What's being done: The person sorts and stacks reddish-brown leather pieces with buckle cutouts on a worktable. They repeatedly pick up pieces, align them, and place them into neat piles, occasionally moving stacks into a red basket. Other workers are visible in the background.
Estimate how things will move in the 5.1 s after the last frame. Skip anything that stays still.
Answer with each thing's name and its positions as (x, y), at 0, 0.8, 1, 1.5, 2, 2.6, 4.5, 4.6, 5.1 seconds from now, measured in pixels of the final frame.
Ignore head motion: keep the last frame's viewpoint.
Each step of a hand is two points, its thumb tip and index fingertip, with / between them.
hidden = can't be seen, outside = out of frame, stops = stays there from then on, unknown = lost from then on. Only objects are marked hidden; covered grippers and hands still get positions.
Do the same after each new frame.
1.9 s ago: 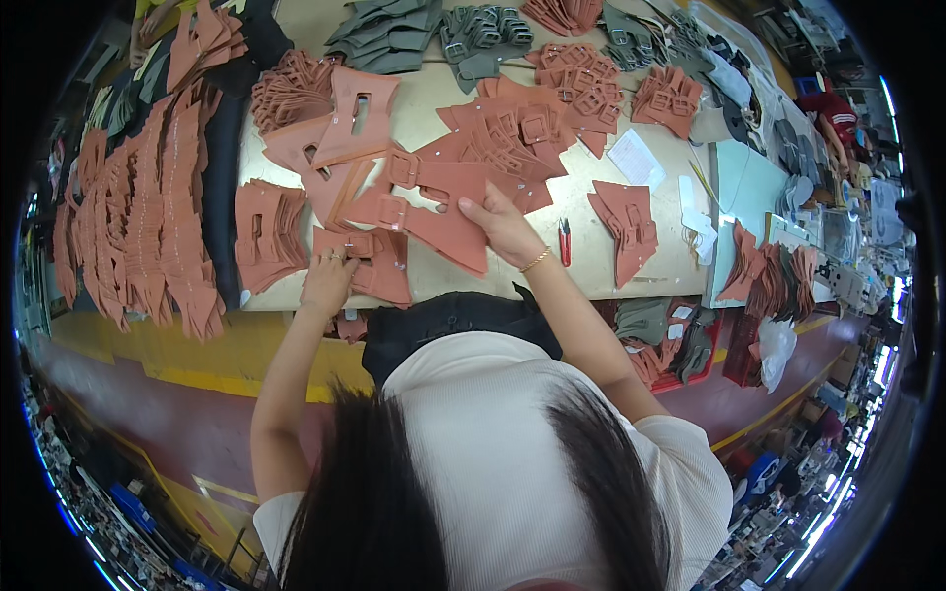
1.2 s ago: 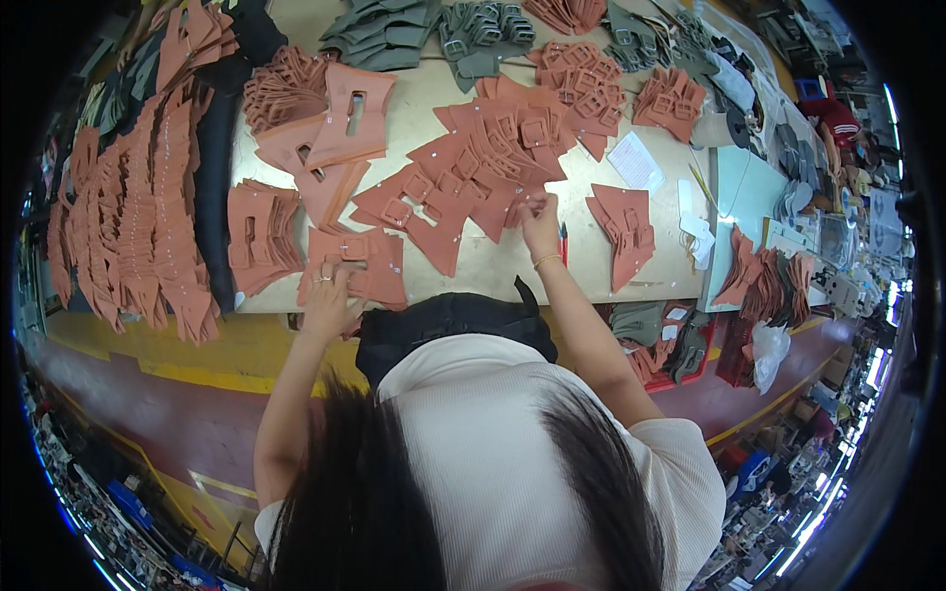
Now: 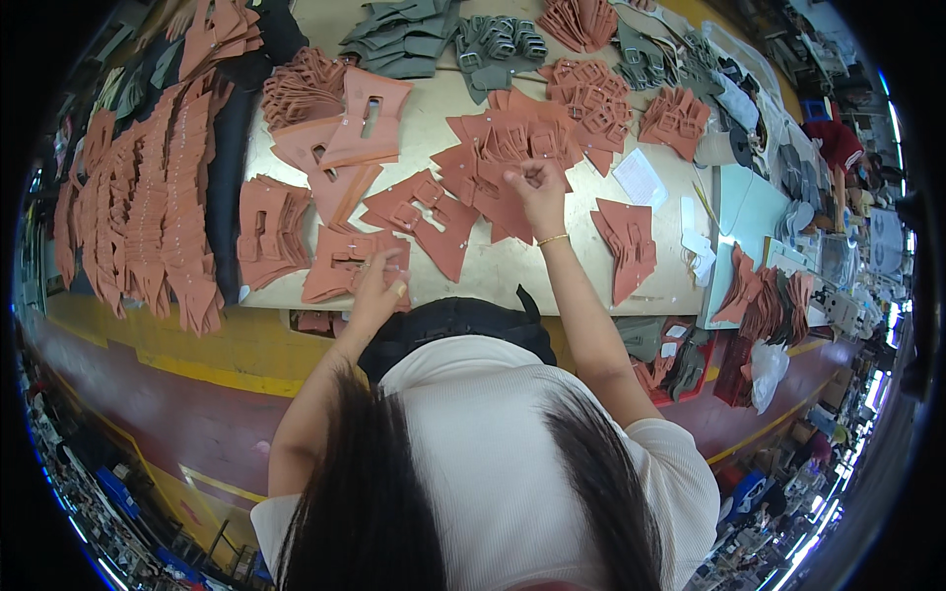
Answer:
bunch of reddish-brown buckled leather pieces: (491, 174) (422, 216) (424, 222) (426, 223) (414, 225) (410, 223) (415, 236) (413, 237) (402, 247)
left hand: (407, 277)/(398, 252) (356, 205)/(396, 177) (348, 211)/(392, 182) (341, 223)/(391, 192) (334, 240)/(371, 194) (328, 242)/(363, 190) (337, 252)/(355, 203) (336, 253)/(354, 204) (331, 256)/(351, 197)
right hand: (505, 177)/(517, 167) (490, 209)/(522, 164) (489, 213)/(514, 151) (532, 199)/(517, 158) (521, 207)/(508, 184) (494, 230)/(485, 204) (516, 251)/(534, 235) (512, 259)/(529, 247) (496, 320)/(503, 315)

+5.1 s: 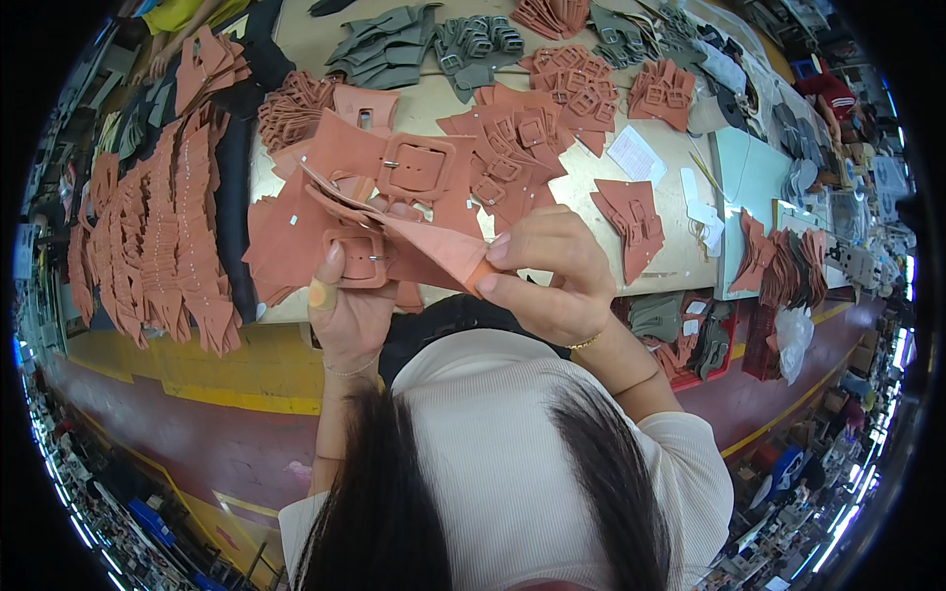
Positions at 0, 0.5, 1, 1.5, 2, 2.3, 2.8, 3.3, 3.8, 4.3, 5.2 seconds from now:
bunch of reddish-brown buckled leather pieces: (381, 225) (386, 221) (401, 224) (434, 213) (391, 194) (391, 247) (327, 270) (364, 275) stops
reddish-brown buckled leather piece: hidden hidden hidden hidden hidden hidden (482, 172) (482, 172) (482, 172) (481, 169) (438, 159)
left hand: (328, 251)/(344, 197) (330, 249)/(347, 207) (332, 246)/(355, 202) (339, 242)/(386, 197) (307, 234)/(382, 199) (330, 235)/(377, 204) (311, 267)/(320, 252) (333, 286)/(309, 294) (310, 267)/(273, 269) (325, 247)/(291, 243) (336, 251)/(306, 240)
right hand: (484, 290)/(485, 279) (494, 239)/(504, 220) (522, 195)/(506, 188) (554, 216)/(536, 186) (488, 176)/(473, 160) (454, 245)/(448, 238) (484, 229)/(477, 221) (537, 182)/(535, 175) (511, 183)/(517, 173) (507, 189)/(512, 185) (482, 183)/(487, 174)

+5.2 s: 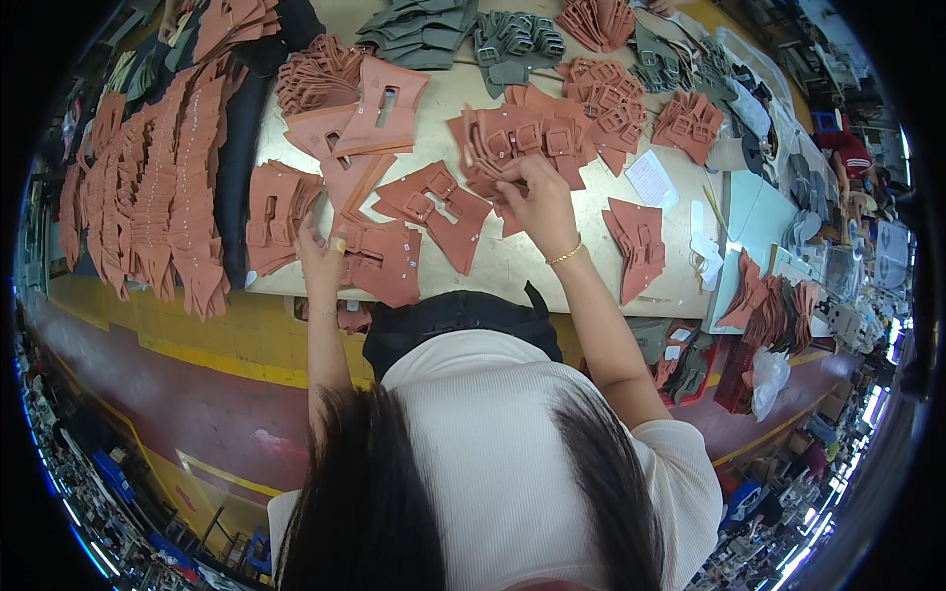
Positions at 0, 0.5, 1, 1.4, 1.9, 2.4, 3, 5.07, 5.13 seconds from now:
reddish-brown buckled leather piece: (482, 163) (455, 193) (455, 193) (455, 193) (455, 193) (455, 193) hidden hidden hidden
bunch of reddish-brown buckled leather pieces: (520, 148) (520, 148) (509, 155) (509, 155) (509, 155) (418, 177) (438, 200) hidden hidden
left hand: (340, 229)/(310, 213) (335, 238)/(308, 224) (350, 226)/(321, 211) (350, 230)/(322, 213) (352, 231)/(327, 216) (351, 231)/(324, 215) (411, 232)/(397, 202) (407, 165)/(453, 161) (381, 161)/(452, 138)
right hand: (504, 185)/(511, 178) (496, 198)/(502, 182) (514, 182)/(520, 180) (520, 179)/(526, 178) (519, 178)/(527, 176) (469, 185)/(478, 182) (472, 200)/(481, 194) (522, 173)/(524, 141) (515, 177)/(519, 140)

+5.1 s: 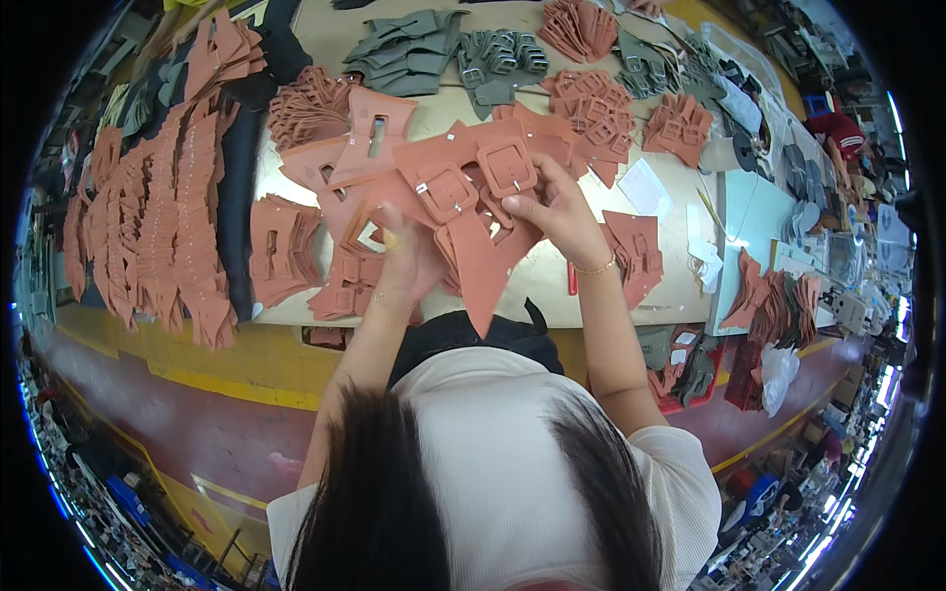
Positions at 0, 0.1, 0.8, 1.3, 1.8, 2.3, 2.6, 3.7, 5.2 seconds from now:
reddish-brown buckled leather piece: (476, 199) (473, 200) (480, 220) (472, 228) (482, 247) (634, 198) (629, 200) (529, 188) (514, 196)
reddish-brown buckled leather piece: (396, 199) (393, 202) (361, 258) (350, 292) (396, 295) (430, 272) (427, 265) (362, 187) (443, 225)
left hand: (398, 199)/(443, 190) (371, 199)/(439, 170) (343, 218)/(428, 176) (338, 247)/(413, 195) (354, 232)/(420, 192) (359, 212)/(425, 183) (350, 206)/(422, 182) (305, 174)/(336, 151) (388, 222)/(356, 201)
right hand: (509, 200)/(509, 166) (502, 205)/(505, 167) (535, 257)/(531, 229) (535, 274)/(525, 236) (539, 269)/(527, 236) (687, 228)/(681, 192) (688, 237)/(682, 199) (547, 203)/(558, 175) (517, 213)/(522, 206)

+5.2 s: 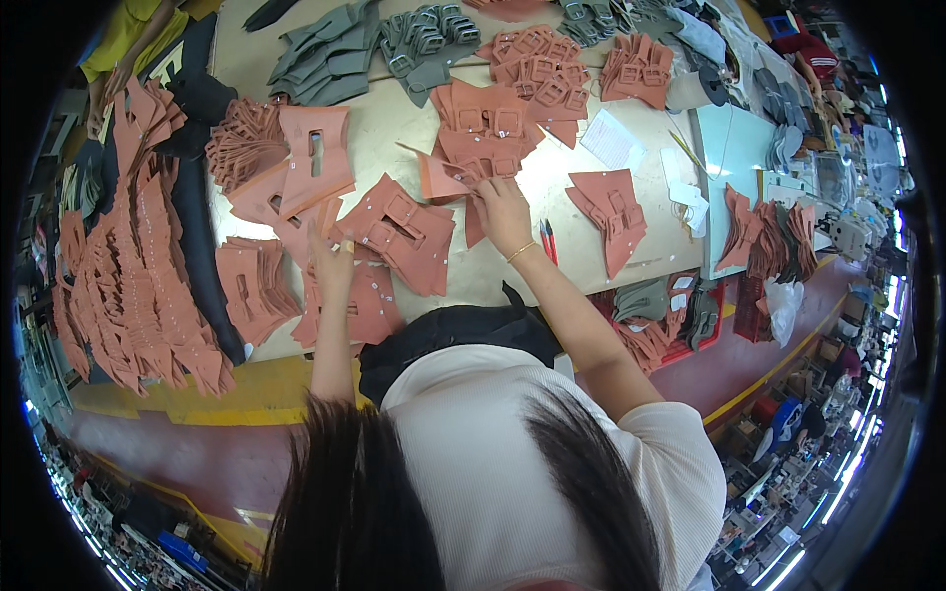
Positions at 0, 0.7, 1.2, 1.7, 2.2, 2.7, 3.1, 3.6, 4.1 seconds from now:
reddish-brown buckled leather piece: (470, 180) (483, 171) (482, 175) (466, 191) (420, 286) (385, 299) (286, 307) (339, 305) (344, 306)
left hand: (349, 236)/(313, 222) (354, 232)/(321, 215) (348, 242)/(319, 226) (371, 222)/(389, 215) (330, 269)/(375, 235) (291, 255)/(348, 226) (240, 309)/(254, 275) (319, 308)/(307, 308) (291, 325)/(282, 339)
right hand: (477, 198)/(480, 190) (509, 179)/(512, 167) (493, 185)/(514, 176) (497, 174)/(505, 168) (540, 311)/(489, 218) (471, 278)/(455, 231) (353, 274)/(336, 235) (382, 293)/(367, 267) (512, 157)/(521, 147)

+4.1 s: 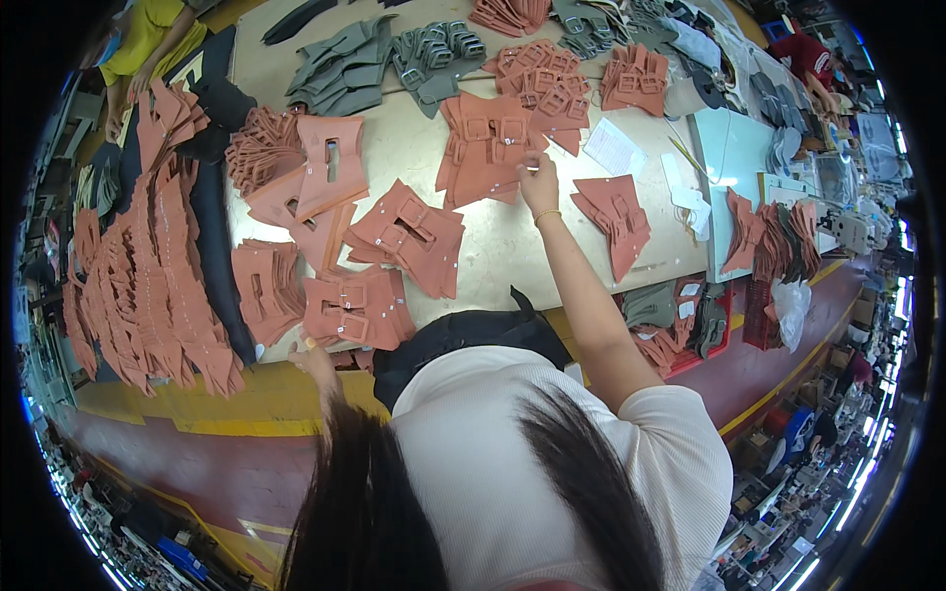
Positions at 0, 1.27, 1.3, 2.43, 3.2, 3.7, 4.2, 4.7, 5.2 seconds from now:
reddish-brown buckled leather piece: (494, 145) (482, 143) (482, 141) (408, 234) stops
left hand: (303, 328)/(293, 343) (310, 302)/(276, 300) (311, 301)/(277, 300) (368, 282)/(335, 268) stops
right hand: (519, 166)/(527, 156) (495, 151)/(512, 145) (493, 151)/(511, 144) (459, 191)/(466, 181) (499, 154)/(512, 152) stops

